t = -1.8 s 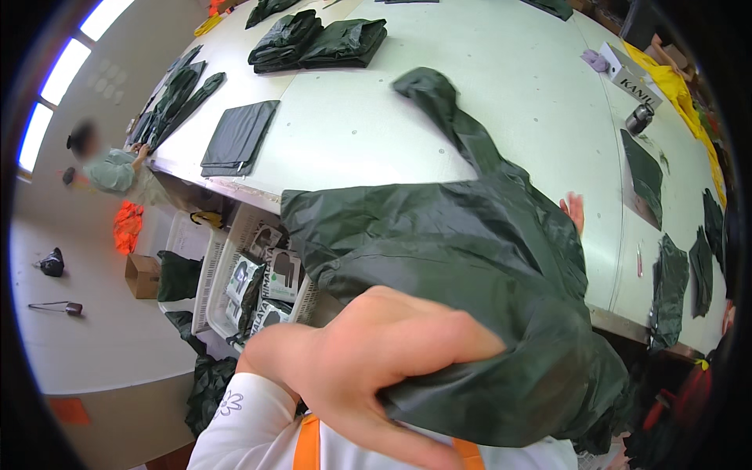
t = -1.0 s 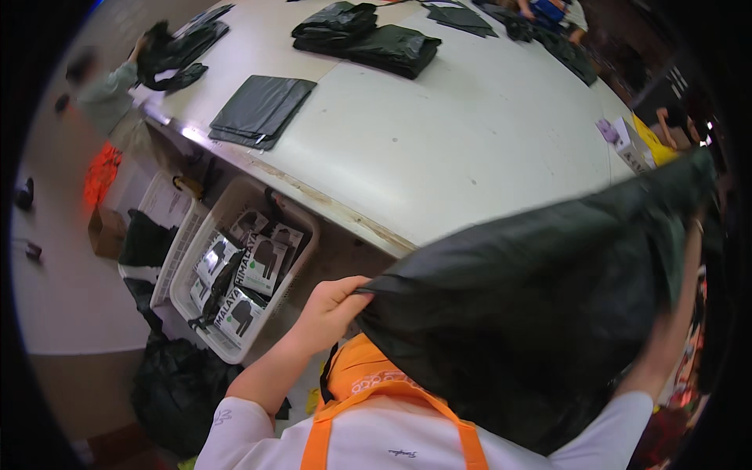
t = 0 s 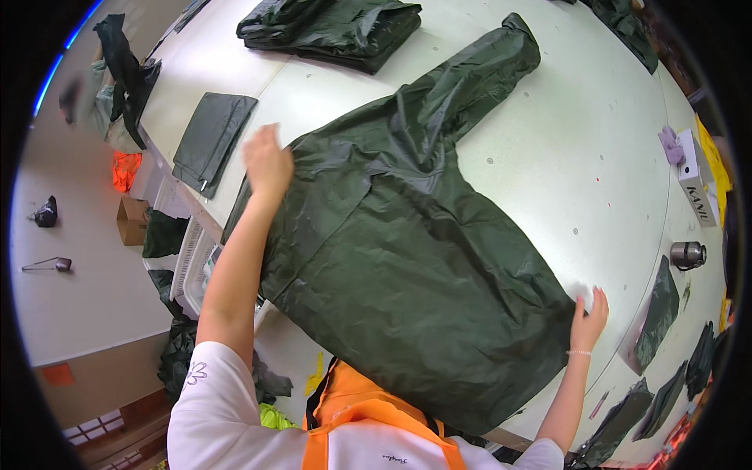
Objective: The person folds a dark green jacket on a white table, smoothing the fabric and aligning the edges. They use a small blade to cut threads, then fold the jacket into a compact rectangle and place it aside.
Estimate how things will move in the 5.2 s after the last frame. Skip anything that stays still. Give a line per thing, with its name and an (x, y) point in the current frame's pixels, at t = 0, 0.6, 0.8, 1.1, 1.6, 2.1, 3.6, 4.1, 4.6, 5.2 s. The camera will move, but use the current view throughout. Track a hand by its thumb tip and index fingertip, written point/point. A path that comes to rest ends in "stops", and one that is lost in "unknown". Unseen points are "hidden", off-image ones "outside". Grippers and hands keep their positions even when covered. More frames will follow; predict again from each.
dark green jacket: (405, 270) (441, 272) (437, 278) (439, 269) (413, 270) (416, 266) (452, 270) (435, 263) (466, 237) (464, 235)
left hand: (287, 149)/(274, 124) (400, 97)/(372, 79) (366, 161)/(357, 128) (334, 178)/(327, 147) (307, 210)/(308, 174) (302, 258)/(296, 247) (247, 284)/(261, 283) (229, 293)/(243, 295) (245, 153)/(259, 143) (277, 189)/(277, 186)
right hand: (582, 299)/(596, 289) (594, 307)/(599, 304) (591, 301)/(596, 300) (614, 266)/(631, 271) (453, 298)/(479, 276) (420, 310)/(445, 289) (515, 412)/(530, 415) (490, 444)/(497, 440) (618, 346)/(609, 339) (582, 368)/(575, 373)

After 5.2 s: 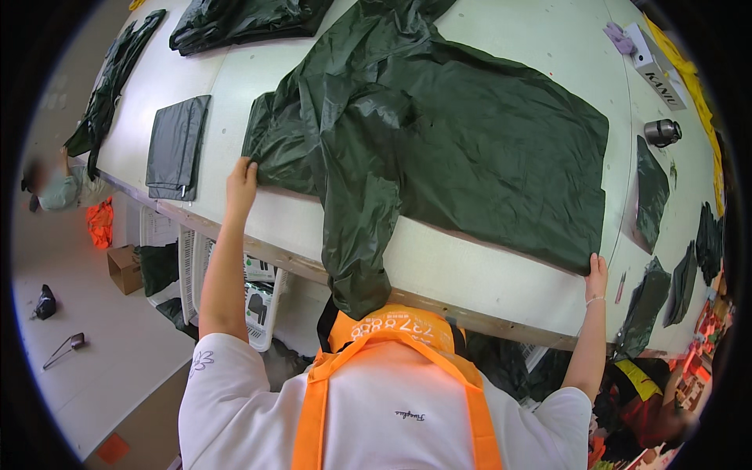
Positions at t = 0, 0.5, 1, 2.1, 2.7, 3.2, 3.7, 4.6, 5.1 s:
dark green jacket: (441, 153) (447, 160) (445, 172) (427, 178) (427, 179) (418, 161) (426, 168) (437, 167) (425, 178)
small pink thread-cutting blade: (620, 287) (620, 287) (618, 283) (423, 125) (611, 228) (608, 273) stops
left hand: (254, 163)/(254, 162) (331, 156)/(321, 126) (393, 134)/(395, 113) (418, 126)/(413, 125) (292, 278)/(274, 280) (267, 194)/(254, 188) (273, 203)/(268, 195) (366, 192)/(361, 149) (305, 210)/(305, 177)
right hand: (592, 255)/(587, 261) (587, 268)/(598, 265) (616, 285)/(620, 284) (430, 134)/(434, 133) (607, 228)/(610, 227) (455, 276)/(461, 252) (483, 274)/(478, 278) (608, 263)/(599, 262) (599, 251)/(596, 254)

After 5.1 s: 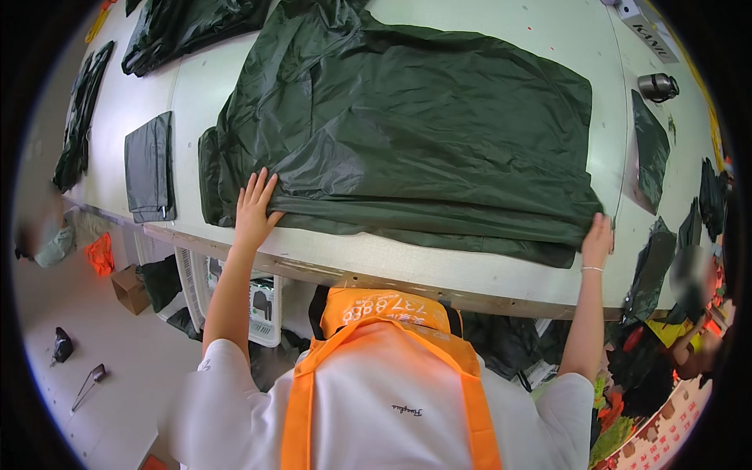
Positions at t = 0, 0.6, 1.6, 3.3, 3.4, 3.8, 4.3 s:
dark green jacket: (405, 153) (405, 151) (399, 183) (416, 207) (408, 207) (429, 185) (413, 204)
left hand: (281, 211)/(275, 177) (339, 152)/(334, 106) (257, 209)/(250, 185) (255, 163)/(250, 155) (256, 151)/(256, 148) (303, 140)/(268, 106) (301, 174)/(270, 148)
right hand: (600, 216)/(597, 218) (554, 178)/(558, 155) (543, 252)/(543, 223) unknown

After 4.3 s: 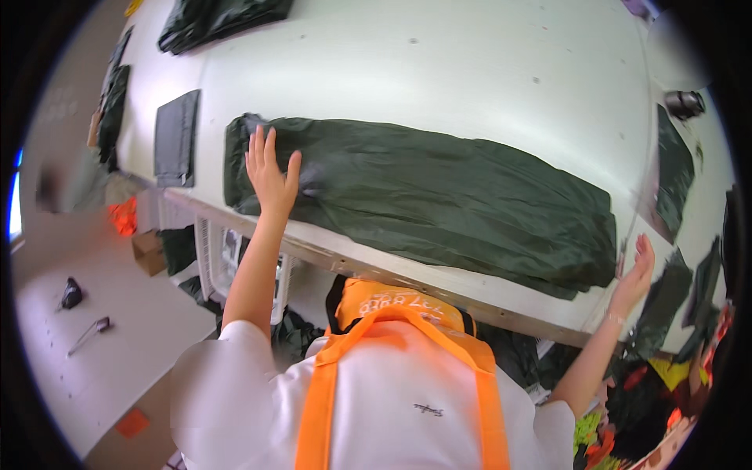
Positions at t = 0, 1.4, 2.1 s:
dark green jacket: (417, 200) (374, 177) (355, 170)
left hand: (303, 156)/(276, 129) (414, 148)/(433, 166) (399, 157)/(394, 160)
right hand: (631, 247)/(634, 234) (392, 196)/(425, 164) (463, 180)/(482, 155)

